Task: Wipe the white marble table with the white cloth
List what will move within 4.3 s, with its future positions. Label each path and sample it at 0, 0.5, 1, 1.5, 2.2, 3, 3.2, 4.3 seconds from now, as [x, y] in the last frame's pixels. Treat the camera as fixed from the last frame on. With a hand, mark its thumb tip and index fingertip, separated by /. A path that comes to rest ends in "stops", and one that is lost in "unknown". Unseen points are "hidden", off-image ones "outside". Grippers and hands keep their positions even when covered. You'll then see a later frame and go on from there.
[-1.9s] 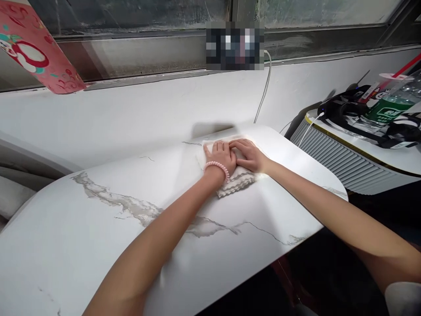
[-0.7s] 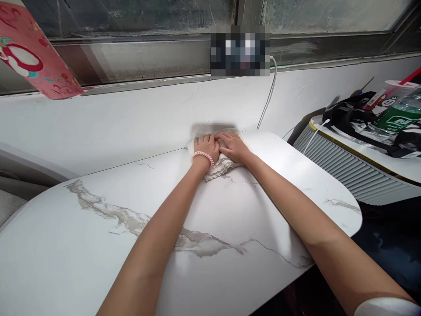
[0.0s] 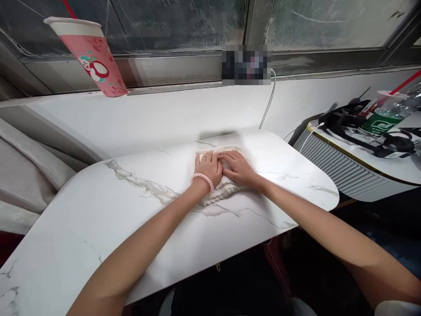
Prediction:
white cloth: [219, 175] [229, 203] [227, 212] [220, 227] [186, 170] [173, 155] [170, 157] [132, 257]
left hand: [218, 161]/[217, 155] [228, 188]/[229, 176] [225, 194]/[225, 180] [213, 207]/[216, 191] [182, 157]/[184, 152] [168, 147]/[171, 143] [167, 150]/[169, 146] [131, 247]/[134, 214]
right hand: [223, 168]/[215, 160] [230, 201]/[221, 184] [230, 206]/[219, 193] [221, 220]/[211, 208] [185, 163]/[183, 154] [170, 150]/[169, 145] [169, 154]/[167, 148] [132, 260]/[127, 224]

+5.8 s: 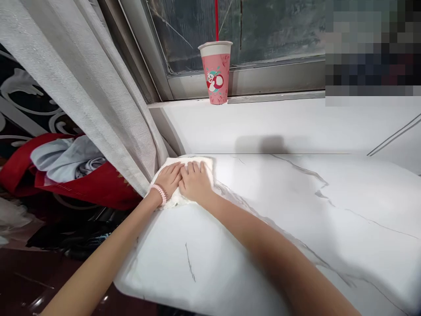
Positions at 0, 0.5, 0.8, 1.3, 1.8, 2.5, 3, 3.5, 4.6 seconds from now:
white cloth: [184, 181] [144, 273] [168, 218] [204, 168] [216, 178] [242, 283] [237, 188] [263, 166] [370, 312]
left hand: [180, 174]/[185, 167] [140, 259]/[150, 232] [166, 207]/[170, 193] [199, 160]/[201, 155] [212, 169]/[214, 163] [234, 263]/[243, 233] [236, 179]/[236, 171] [263, 158]/[260, 149] [351, 284]/[334, 239]
right hand: [180, 180]/[183, 168] [140, 280]/[146, 238] [166, 216]/[167, 200] [202, 164]/[199, 158] [217, 175]/[213, 168] [248, 282]/[236, 243] [240, 184]/[235, 175] [266, 160]/[260, 152] [391, 292]/[374, 232]

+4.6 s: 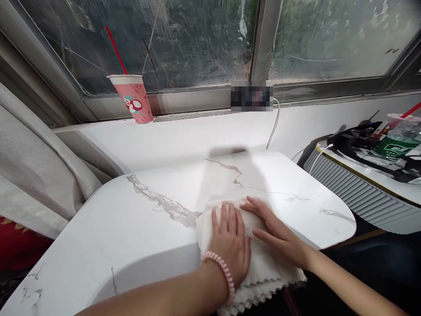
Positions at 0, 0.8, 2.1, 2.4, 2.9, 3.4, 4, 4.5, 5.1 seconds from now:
white cloth: [250, 250] [249, 192] [250, 184] [270, 220] [281, 231] [230, 182] [217, 167] [222, 185] [229, 258]
left hand: [247, 238]/[239, 212] [253, 182]/[244, 171] [250, 174]/[243, 165] [275, 211]/[264, 192] [283, 222]/[273, 199] [228, 174]/[223, 165] [218, 159]/[217, 155] [222, 178]/[219, 168] [233, 259]/[234, 222]
right hand: [254, 231]/[247, 197] [249, 179]/[243, 170] [250, 172]/[242, 166] [272, 209]/[262, 191] [277, 216]/[267, 197] [227, 172]/[221, 166] [219, 157]/[214, 154] [223, 174]/[219, 167] [226, 249]/[217, 216]

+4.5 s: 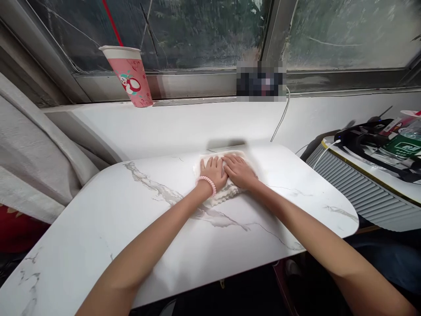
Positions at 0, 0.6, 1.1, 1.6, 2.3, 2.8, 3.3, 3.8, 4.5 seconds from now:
white cloth: [224, 176] [231, 249] [191, 187] [179, 164] [162, 199] [105, 280] [131, 192] [130, 173] [91, 223]
left hand: [225, 170]/[221, 159] [234, 250]/[236, 214] [190, 181]/[192, 168] [178, 158]/[180, 151] [159, 195]/[163, 181] [108, 264]/[121, 228] [130, 183]/[136, 174] [129, 166]/[136, 159] [87, 217]/[97, 200]
right hand: [225, 166]/[222, 159] [228, 241]/[219, 208] [191, 175]/[190, 166] [180, 154]/[177, 152] [161, 190]/[159, 178] [81, 288]/[110, 232] [127, 184]/[131, 173] [125, 164]/[131, 156] [78, 220]/[90, 198]

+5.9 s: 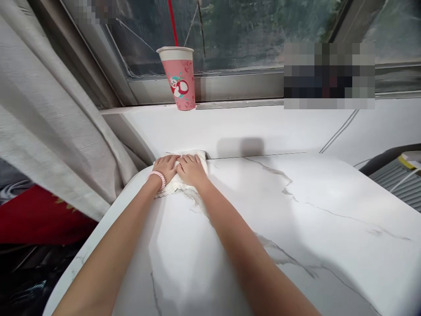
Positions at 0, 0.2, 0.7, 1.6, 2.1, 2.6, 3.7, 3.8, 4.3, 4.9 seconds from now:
white cloth: [180, 173] [181, 174] [187, 214] [200, 221] [213, 172] [220, 185] [262, 216] [257, 196] [256, 168] [271, 182]
left hand: [180, 163]/[179, 158] [181, 165]/[182, 159] [185, 206]/[186, 190] [194, 213]/[192, 196] [214, 164]/[212, 157] [221, 179]/[219, 169] [265, 207]/[254, 188] [260, 188]/[252, 175] [260, 161]/[253, 154] [276, 178]/[265, 167]
right hand: [179, 164]/[177, 160] [181, 165]/[180, 160] [187, 214]/[185, 197] [197, 221]/[193, 206] [215, 164]/[209, 160] [224, 181]/[219, 173] [270, 208]/[255, 197] [264, 188]/[252, 181] [265, 160]/[257, 152] [281, 179]/[269, 169]

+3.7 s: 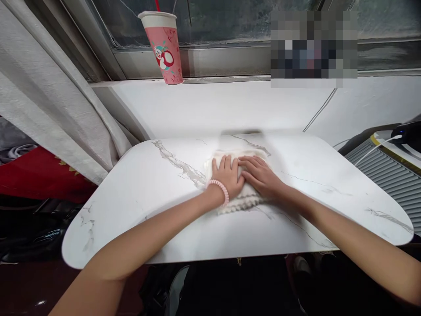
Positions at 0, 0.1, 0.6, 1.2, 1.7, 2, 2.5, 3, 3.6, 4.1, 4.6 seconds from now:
white cloth: [238, 181] [237, 167] [241, 145] [251, 156] [297, 214] [310, 204] [277, 157] [268, 146] [275, 150] [299, 207] [259, 191]
left hand: [242, 174]/[235, 160] [240, 160]/[235, 150] [244, 138]/[239, 132] [255, 152]/[248, 143] [311, 208]/[292, 184] [321, 198]/[305, 177] [287, 148]/[278, 140] [277, 135]/[271, 131] [283, 143]/[276, 136] [315, 202]/[301, 180] [264, 182]/[264, 166]
right hand: [243, 172]/[233, 166] [241, 158]/[233, 154] [249, 138]/[243, 131] [260, 153]/[251, 145] [311, 207]/[298, 189] [322, 194]/[308, 183] [286, 147]/[281, 140] [278, 135]/[274, 129] [284, 144]/[280, 136] [315, 197]/[307, 179] [267, 179]/[265, 164]

